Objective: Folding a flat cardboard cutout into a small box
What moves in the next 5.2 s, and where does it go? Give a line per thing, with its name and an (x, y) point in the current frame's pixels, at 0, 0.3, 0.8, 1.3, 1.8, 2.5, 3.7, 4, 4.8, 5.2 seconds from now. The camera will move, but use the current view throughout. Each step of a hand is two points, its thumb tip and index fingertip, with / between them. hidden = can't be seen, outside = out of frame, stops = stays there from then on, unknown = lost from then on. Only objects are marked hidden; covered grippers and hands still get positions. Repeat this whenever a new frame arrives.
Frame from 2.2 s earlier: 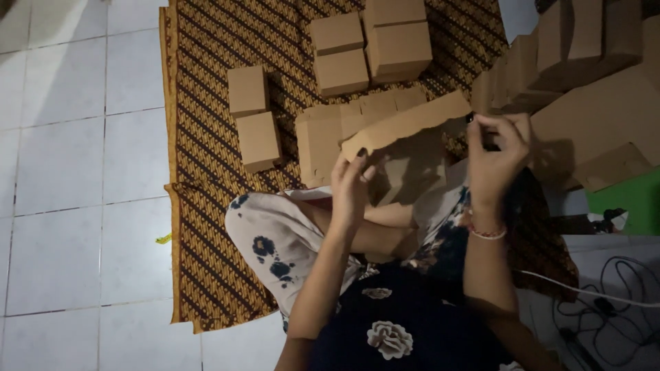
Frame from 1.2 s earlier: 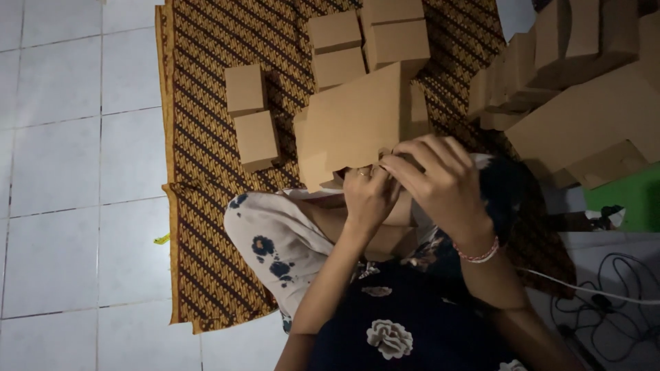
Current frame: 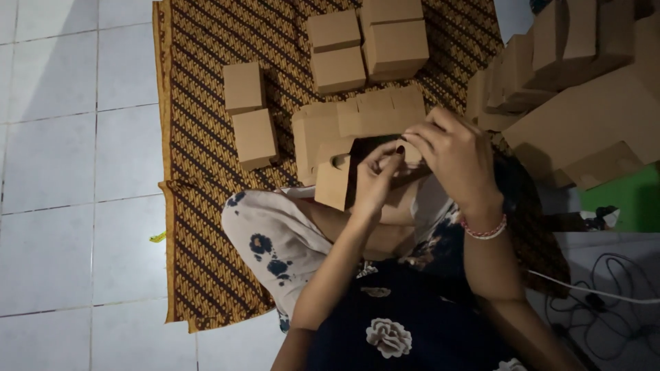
brown cardboard box cutout: (369, 168) (365, 167) (366, 165) (367, 163) (364, 160) (361, 160) (354, 151) (345, 146) (355, 152) (362, 151)
left hand: (399, 154)/(402, 149) (393, 153)/(391, 149) (390, 155)/(389, 149) (388, 153)/(392, 151) (386, 157)/(385, 152) (376, 148)/(381, 161) (330, 146)/(350, 144) (353, 150)/(366, 149) (332, 145)/(352, 164) (356, 146)/(378, 168)
right hand: (406, 134)/(415, 137) (401, 142)/(409, 142) (400, 143)/(409, 143) (399, 144)/(405, 145) (400, 144)/(403, 147) (398, 147)/(399, 148) (409, 133)/(417, 137) (384, 142)/(386, 119) (401, 131)/(385, 137) (385, 140)/(383, 145)

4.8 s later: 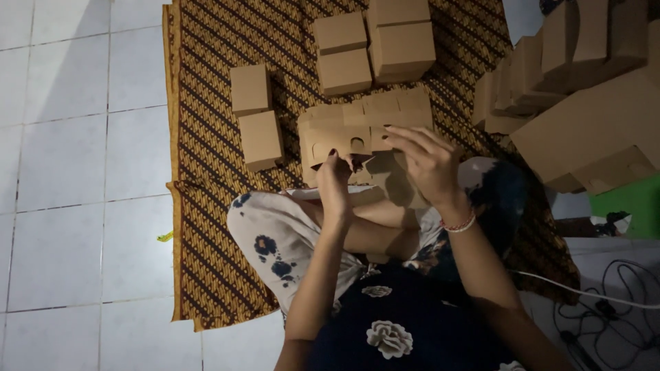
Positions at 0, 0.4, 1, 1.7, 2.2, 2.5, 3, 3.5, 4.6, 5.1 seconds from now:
brown cardboard box cutout: (356, 155) (363, 153) (370, 157) (373, 155) (371, 153) (369, 151) (371, 152) (372, 152) (372, 153) (364, 149)
left hand: (334, 148)/(353, 166) (357, 148)/(379, 170) (361, 155)/(380, 170) (395, 167)/(390, 169) (379, 160)/(385, 166) (375, 159)/(385, 167) (374, 157)/(384, 160) (374, 158)/(381, 158) (375, 157)/(378, 154) (365, 150)/(370, 160)
right hand: (402, 133)/(386, 139) (386, 142)/(385, 147) (388, 148)/(386, 140) (392, 140)/(394, 140) (392, 140)/(394, 138) (393, 138)/(391, 136) (393, 139)/(392, 138) (393, 141)/(392, 139) (387, 145)/(393, 146) (386, 157)/(385, 152)

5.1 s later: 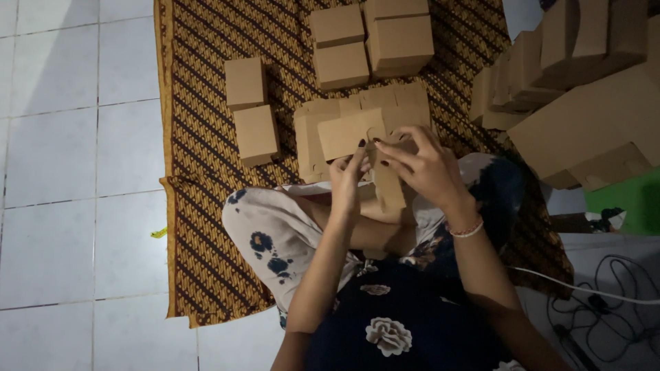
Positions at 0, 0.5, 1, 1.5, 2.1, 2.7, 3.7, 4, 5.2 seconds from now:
brown cardboard box cutout: (363, 146) (355, 150) (365, 141) (390, 142) (409, 132) (396, 138) (399, 141) (393, 143) (360, 156)
left hand: (365, 147)/(370, 157) (350, 142)/(352, 152) (304, 146)/(324, 143) (326, 157)/(344, 152) (326, 174)/(329, 147) (357, 186)/(336, 167) (375, 195)/(336, 165) (373, 196)/(342, 169) (342, 161)/(317, 152)
right hand: (386, 155)/(385, 149) (409, 152)/(399, 131) (439, 162)/(427, 124) (424, 144)/(409, 126) (446, 119)/(455, 109) (423, 132)/(445, 120) (454, 130)/(469, 114) (454, 135)/(462, 114) (432, 163)/(409, 137)

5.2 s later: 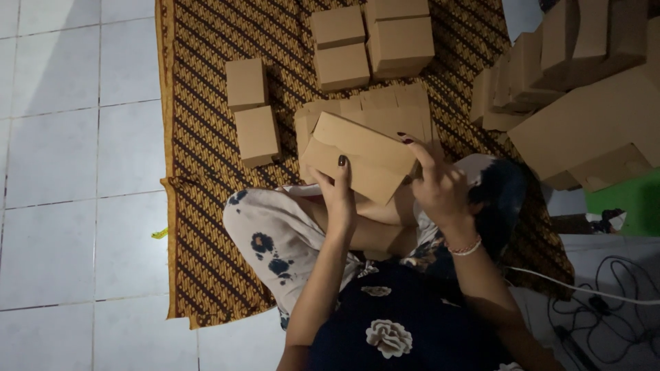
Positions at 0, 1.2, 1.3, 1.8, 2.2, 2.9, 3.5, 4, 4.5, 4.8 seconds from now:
brown cardboard box cutout: (361, 157) (364, 158) (365, 157) (359, 164) (377, 178) (334, 28) (334, 26) (341, 23) stops
left hand: (343, 161)/(317, 152) (323, 161)/(342, 174) (304, 154)/(324, 160) (326, 173)/(307, 153) (352, 201)/(321, 169) (385, 199)/(375, 185) (384, 201)/(375, 198) (381, 219)/(375, 200) (377, 209)/(368, 194) (378, 217)/(371, 197)
right hand: (433, 163)/(411, 137) (387, 182)/(395, 155) (393, 183)/(399, 165) (379, 206)/(416, 182) (394, 190)/(395, 197) (348, 39)/(343, 50) (346, 26)/(342, 47) (343, 64)/(340, 61) (422, 155)/(431, 152) (413, 145)/(430, 140)

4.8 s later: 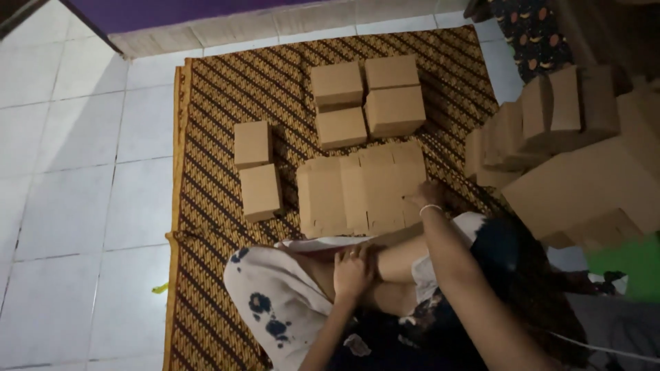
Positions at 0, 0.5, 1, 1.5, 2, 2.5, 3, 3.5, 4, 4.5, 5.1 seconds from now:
brown cardboard box cutout: (363, 191) (369, 195) (367, 192) (369, 193) (367, 191) (371, 186) (342, 219) (331, 238) (337, 278) (388, 302) (374, 269)
left hand: (375, 267)/(367, 246) (375, 263)/(367, 251) (373, 262)/(367, 251) (376, 260)/(370, 249) (378, 260)/(371, 254) (377, 259)/(365, 242) (374, 245)/(326, 216) (313, 270)/(306, 250) (316, 289)/(333, 255) (317, 268)/(300, 254) (348, 244)/(348, 267)
right hand: (409, 195)/(425, 189) (416, 189)/(429, 184) (420, 182)/(425, 182) (423, 177)/(429, 179) (417, 172)/(418, 177) (426, 181)/(420, 175) (386, 253)/(375, 235) (351, 288)/(337, 279) (402, 208)/(397, 181) (424, 203)/(418, 207) (399, 235)/(392, 236)

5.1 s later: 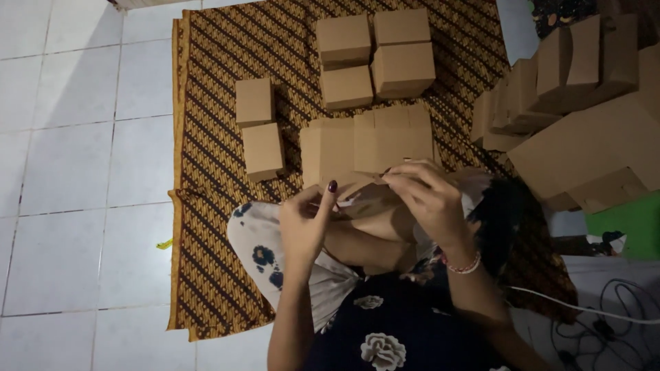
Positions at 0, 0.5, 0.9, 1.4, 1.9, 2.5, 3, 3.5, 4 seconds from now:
brown cardboard box cutout: (356, 185) (351, 174) (358, 169) (352, 157) (353, 158) (353, 159) (353, 160) (351, 158) (352, 154)
left hand: (338, 184)/(339, 208) (342, 188)/(343, 198) (350, 192)/(346, 177) (375, 191)/(370, 172) (378, 190)/(374, 172) (380, 188)/(376, 173) (380, 186)/(375, 170) (380, 185)/(369, 166) (383, 184)/(372, 160)
right hand: (388, 176)/(381, 177) (401, 170)/(395, 168) (412, 160)/(409, 161) (399, 162)/(405, 160) (397, 164)/(400, 161) (396, 164)/(398, 161) (392, 167)/(394, 166) (393, 165)/(392, 166) (381, 173)/(380, 168)

